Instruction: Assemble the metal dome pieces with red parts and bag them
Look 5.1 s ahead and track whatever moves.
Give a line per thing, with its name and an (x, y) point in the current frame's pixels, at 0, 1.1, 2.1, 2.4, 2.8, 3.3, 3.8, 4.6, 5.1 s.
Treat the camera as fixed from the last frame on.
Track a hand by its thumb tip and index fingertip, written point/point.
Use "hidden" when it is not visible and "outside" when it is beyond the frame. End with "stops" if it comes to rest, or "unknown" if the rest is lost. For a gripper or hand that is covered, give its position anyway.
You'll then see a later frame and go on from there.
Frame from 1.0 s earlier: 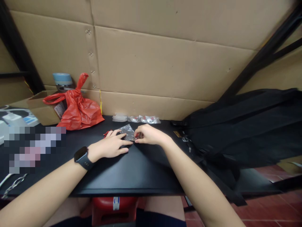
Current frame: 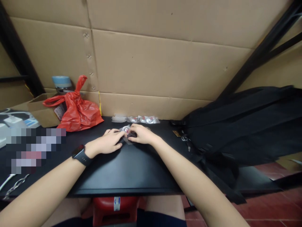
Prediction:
small clear plastic bag: (126, 133) (127, 130) (124, 132) (125, 130) (138, 118) (142, 120) hidden hidden hidden
paired metal domes with red parts: (127, 131) (127, 130) (125, 132) (125, 130) (139, 118) hidden hidden hidden hidden
shiny metal dome: hidden hidden hidden hidden (146, 130) (146, 130) (147, 125) (122, 125) (123, 125)
small red plastic part: hidden hidden hidden hidden hidden hidden (112, 133) (120, 125) (121, 126)
left hand: (121, 145)/(128, 139) (123, 133)/(121, 134) (120, 133)/(123, 125) (120, 132)/(121, 123) (113, 127)/(115, 124) (113, 131)/(111, 132) (116, 135)/(115, 137) (124, 125)/(125, 125) (124, 125)/(124, 126)
right hand: (130, 138)/(128, 135) (132, 133)/(132, 134) (129, 135)/(126, 128) (130, 133)/(128, 126) (141, 120)/(142, 115) (141, 124)/(142, 120) (142, 129)/(142, 125) (119, 132)/(123, 123) (120, 129)/(125, 126)

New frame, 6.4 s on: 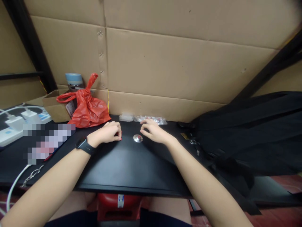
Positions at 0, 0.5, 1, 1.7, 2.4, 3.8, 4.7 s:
shiny metal dome: (138, 139) (138, 139) (138, 139) (138, 139) (138, 139) (138, 136) (145, 126)
shiny metal dome: hidden (154, 128) (143, 124) (131, 126) (132, 125) (132, 131) (145, 124)
small red plastic part: (120, 134) (126, 129) (131, 129) (130, 126) (131, 126) (130, 130) (135, 127)
left hand: (120, 139)/(120, 139) (125, 130)/(125, 130) (130, 130)/(130, 130) (133, 128)/(127, 125) (130, 127)/(129, 126) (129, 131)/(129, 132) (129, 125)/(128, 126)
right hand: (142, 131)/(143, 133) (152, 133)/(151, 129) (141, 130)/(139, 125) (132, 134)/(131, 123) (131, 132)/(134, 124) (140, 134)/(140, 137) (137, 129)/(137, 122)

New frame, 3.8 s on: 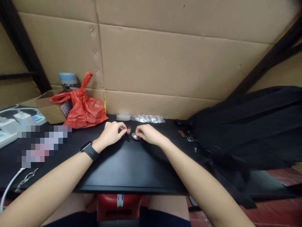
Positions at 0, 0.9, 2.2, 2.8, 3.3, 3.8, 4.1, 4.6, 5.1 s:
shiny metal dome: (136, 136) (141, 125) (144, 136) (138, 136) (137, 137) (133, 132) (130, 130) stops
shiny metal dome: (129, 131) (141, 123) (144, 134) (138, 135) (137, 136) (133, 131) (130, 130) stops
left hand: (127, 130)/(126, 132) (126, 125)/(126, 125) (134, 143)/(131, 134) (134, 146)/(132, 132) (135, 146)/(133, 130) (134, 144)/(131, 130) (131, 142)/(127, 134) (130, 140)/(131, 129) (122, 136)/(129, 132)
right hand: (137, 133)/(137, 136) (133, 129)/(134, 121) (144, 143)/(140, 139) (137, 144)/(135, 135) (138, 142)/(133, 138) (133, 135)/(133, 130) (133, 135)/(133, 130) (133, 131)/(133, 126) (140, 134)/(134, 131)

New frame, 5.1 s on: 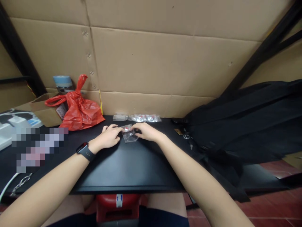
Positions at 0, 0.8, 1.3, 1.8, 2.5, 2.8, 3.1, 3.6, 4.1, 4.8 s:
shiny metal dome: (127, 129) (128, 128) (125, 133) (125, 129) (127, 130) (142, 118) (152, 120) hidden hidden hidden
shiny metal dome: (127, 129) (128, 128) (125, 133) (125, 129) (127, 130) (142, 118) (152, 120) hidden hidden hidden
small clear plastic bag: (129, 134) (128, 128) (126, 133) (124, 129) (127, 131) (141, 118) (152, 120) hidden hidden hidden
shiny metal dome: hidden hidden hidden hidden hidden (148, 129) (148, 129) (147, 127) (148, 124) (124, 123)
small red plastic part: hidden hidden hidden hidden hidden hidden hidden hidden (106, 129) (123, 123)
left hand: (118, 137)/(125, 132) (122, 132)/(120, 135) (128, 137)/(127, 133) (120, 129)/(123, 124) (121, 131)/(123, 124) (120, 130)/(122, 123) (112, 126)/(114, 125) (110, 130)/(109, 130) (107, 130)/(107, 131) (123, 126)/(124, 126)
right hand: (137, 134)/(130, 132) (134, 130)/(135, 133) (129, 133)/(128, 131) (130, 129)/(129, 129) (130, 134)/(127, 128) (144, 122)/(142, 116) (156, 121)/(155, 116) (145, 130)/(145, 126) (144, 129)/(144, 124) (125, 131)/(123, 122)

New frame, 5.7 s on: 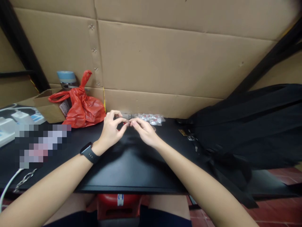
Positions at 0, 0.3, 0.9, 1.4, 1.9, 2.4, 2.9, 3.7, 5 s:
shiny metal dome: (129, 122) (129, 123) (128, 132) (136, 139) (136, 139) (136, 139) (136, 139) (136, 139) (131, 128)
shiny metal dome: hidden hidden hidden (149, 128) (152, 125) (132, 122) (129, 122) (132, 126) (129, 128)
small red plastic part: (127, 123) (128, 124) (131, 131) (137, 136) (137, 136) (137, 136) hidden hidden hidden
small red plastic part: hidden hidden hidden (111, 132) (119, 125) (123, 120) (126, 122) (131, 127) (128, 128)
left hand: (126, 124)/(127, 124) (127, 124)/(128, 124) (132, 138)/(131, 131) (111, 134)/(108, 135) (119, 127)/(118, 126) (122, 120)/(122, 121) (128, 123)/(128, 124) (131, 128)/(130, 126) (129, 129)/(128, 129)
right hand: (131, 123)/(130, 127) (130, 125)/(131, 129) (133, 130)/(134, 133) (144, 133)/(145, 130) (150, 130)/(150, 126) (131, 129)/(132, 120) (127, 130)/(131, 120) (132, 128)/(132, 131) (130, 127)/(131, 122)

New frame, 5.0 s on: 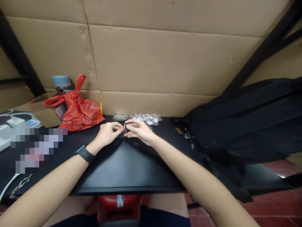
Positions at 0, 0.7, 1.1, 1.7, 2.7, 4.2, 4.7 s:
shiny metal dome: (126, 129) (138, 124) (140, 122) (140, 121) (142, 120) (142, 136) (135, 133)
shiny metal dome: (125, 129) (138, 122) (140, 121) (140, 120) (142, 119) (142, 134) (135, 132)
small red plastic part: (124, 129) (129, 126) (132, 124) (132, 124) (134, 123) hidden hidden
small clear plastic bag: hidden hidden hidden (120, 118) (121, 119) (131, 133) (131, 134)
left hand: (125, 130)/(124, 131) (116, 125)/(116, 122) (118, 124)/(118, 122) (119, 122)/(120, 119) (120, 125)/(124, 121) (130, 152)/(136, 146) (129, 154)/(136, 146)
right hand: (125, 128)/(126, 123) (130, 127)/(133, 120) (132, 125)/(134, 118) (133, 124)/(135, 117) (134, 124)/(135, 117) (140, 146)/(142, 141) (136, 136)/(132, 131)

